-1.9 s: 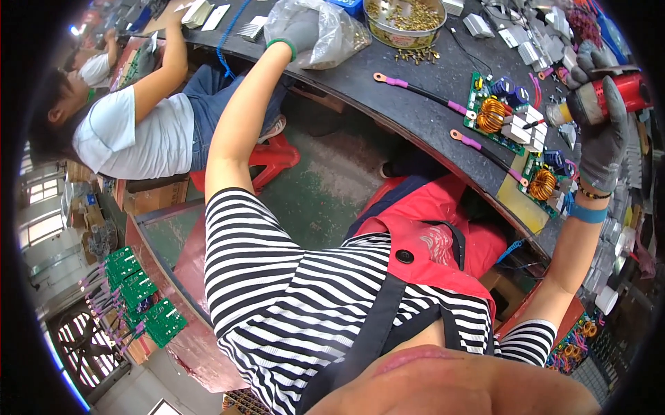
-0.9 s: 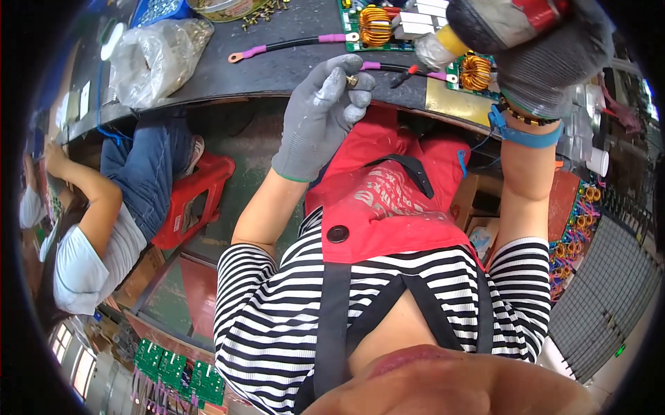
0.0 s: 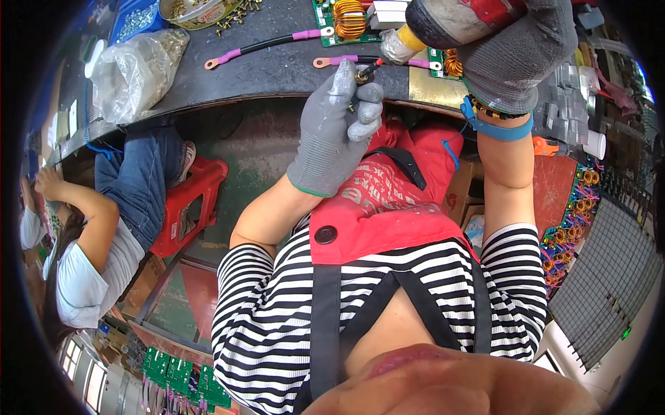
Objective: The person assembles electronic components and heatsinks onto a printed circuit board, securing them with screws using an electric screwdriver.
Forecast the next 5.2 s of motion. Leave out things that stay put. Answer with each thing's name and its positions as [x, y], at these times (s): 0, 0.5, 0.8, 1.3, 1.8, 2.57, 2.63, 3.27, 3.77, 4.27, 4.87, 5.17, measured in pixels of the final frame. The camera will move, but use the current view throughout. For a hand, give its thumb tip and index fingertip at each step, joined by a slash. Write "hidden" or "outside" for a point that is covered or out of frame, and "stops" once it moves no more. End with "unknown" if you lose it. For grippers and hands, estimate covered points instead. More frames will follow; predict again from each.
red electric screwdriver: [462, 17] [462, 10] [419, 4] [378, 7] [340, 14] [337, 19] [337, 19] [402, 19] [483, 64] [472, 71] [474, 73] [486, 75]
small brass screw: [362, 77] [370, 58] [357, 40] hidden hidden hidden hidden hidden hidden hidden hidden hidden
small brass screw: hidden hidden hidden hidden hidden hidden hidden hidden [410, 94] [425, 108] [440, 117] [494, 121]
left hand: [337, 64]/[361, 72] [300, 39]/[286, 28] [308, 42]/[304, 22] [310, 42]/[314, 26] [313, 41]/[314, 30] [315, 43]/[317, 31] [314, 43]/[317, 31] [310, 41]/[305, 27] [418, 104]/[420, 90] [429, 116]/[431, 100] [443, 124]/[450, 105] [459, 128]/[453, 93]

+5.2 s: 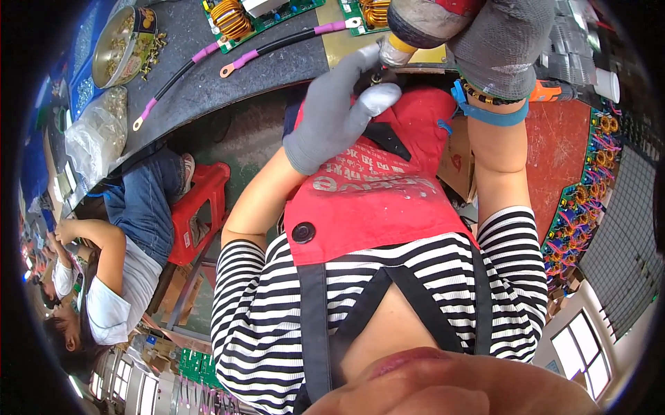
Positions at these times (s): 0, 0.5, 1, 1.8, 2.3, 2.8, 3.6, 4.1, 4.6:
red electric screwdriver: [428, 15] [441, 3] outside outside hidden hidden hidden hidden hidden
green circuit board with coil and heatsinks: [256, 17] [256, 17] [256, 17] [256, 17] [256, 17] outside outside [275, 10] [282, 9]
green circuit board with coil and heatsinks: [366, 15] [366, 15] [366, 15] [366, 15] [366, 15] outside [482, 19] [436, 28] [416, 14]
black cable with pink ends: [173, 80] [173, 80] [173, 80] [173, 80] [173, 80] [177, 84] hidden outside [156, 48]
black cable with pink ends: [285, 40] [289, 36] [283, 40] [284, 43] [284, 32] [282, 24] outside outside outside
small brass screw: [376, 79] [394, 40] hidden hidden hidden hidden hidden hidden hidden
left hand: [390, 93]/[380, 50] [340, 32]/[335, 16] [345, 30]/[339, 20] [346, 33]/[343, 22] [341, 27]/[337, 23] [252, 45]/[236, 20] unknown

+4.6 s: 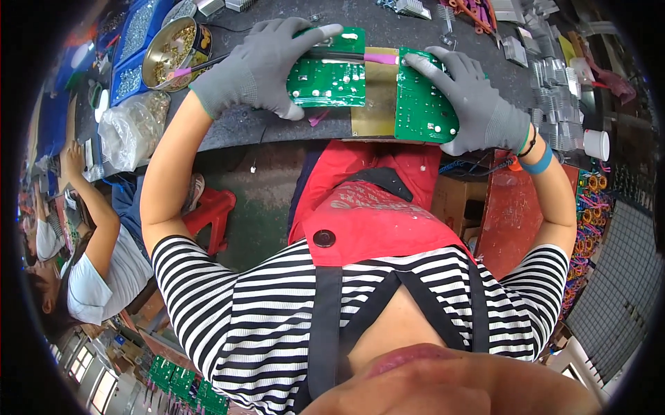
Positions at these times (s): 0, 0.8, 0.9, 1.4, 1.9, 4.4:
green circuit board with coil and heatsinks: [324, 71] [295, 68] stops
green circuit board with coil and heatsinks: [428, 95] [412, 74] stops
left hand: [290, 97]/[338, 24] [258, 67]/[260, 1] [185, 16]/outside [149, 24]/[149, 25] [125, 27]/[124, 31] [371, 138]/[377, 125]
right hand: [450, 131]/[412, 56] [444, 121]/[406, 37] [454, 120]/[432, 42] [473, 59]/[486, 10] unknown

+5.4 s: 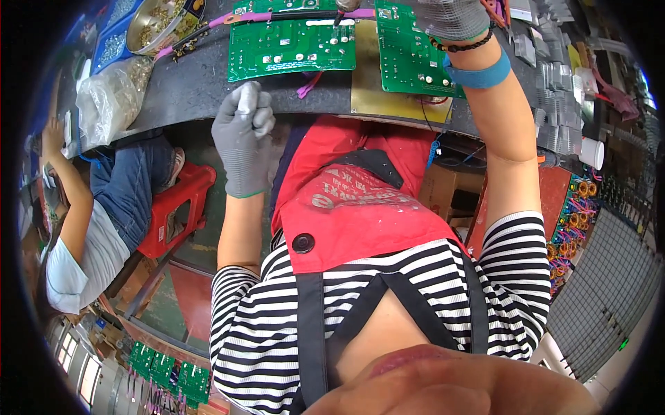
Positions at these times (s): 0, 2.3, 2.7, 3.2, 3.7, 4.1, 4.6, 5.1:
red electric screwdriver: [348, 4] [388, 13] outside outside outside outside outside outside
handful of small silver screws: hidden [326, 109] [334, 96] [333, 99] [263, 117] [242, 107] stops
left hand: [249, 94]/[256, 85] [307, 71]/[332, 80] [315, 47]/[341, 65] [300, 50]/[345, 67] [266, 106]/[276, 91] [224, 87]/[252, 80] [237, 76]/[246, 74] [234, 87]/[246, 73]

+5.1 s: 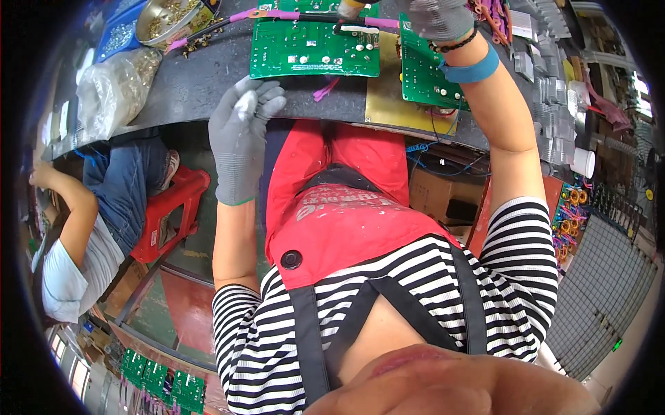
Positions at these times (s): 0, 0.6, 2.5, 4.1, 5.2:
red electric screwdriver: [352, 6] [455, 40] [398, 4] [360, 7] [429, 48]
handful of small silver screws: [253, 108] [320, 133] [327, 119] [284, 131] [343, 136]
left hand: [246, 91]/[257, 78] [330, 108]/[339, 112] [313, 95]/[329, 85] [273, 105]/[290, 94] [330, 101]/[358, 107]

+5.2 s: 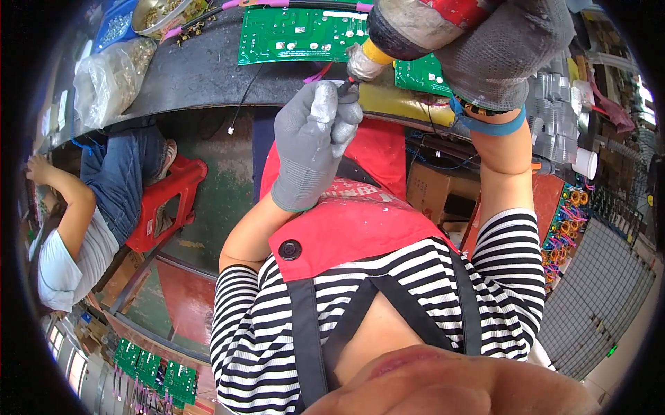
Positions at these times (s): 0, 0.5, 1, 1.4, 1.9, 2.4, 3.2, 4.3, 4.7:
red electric screwdriver: [421, 23] [418, 10] [421, 4] [423, 9] outside outside outside [473, 46] [517, 111]
handful of small silver screws: [335, 122] [334, 116] [338, 110] [331, 117] [321, 103] [261, 105] [242, 90] [328, 127] [386, 145]
left hand: [322, 86]/[352, 93] [316, 75]/[350, 97] [320, 71]/[357, 86] [317, 74]/[346, 79] [315, 74]/[345, 71] [259, 84]/[270, 78] [252, 73]/[259, 72] [339, 101]/[350, 101] [391, 106]/[403, 129]

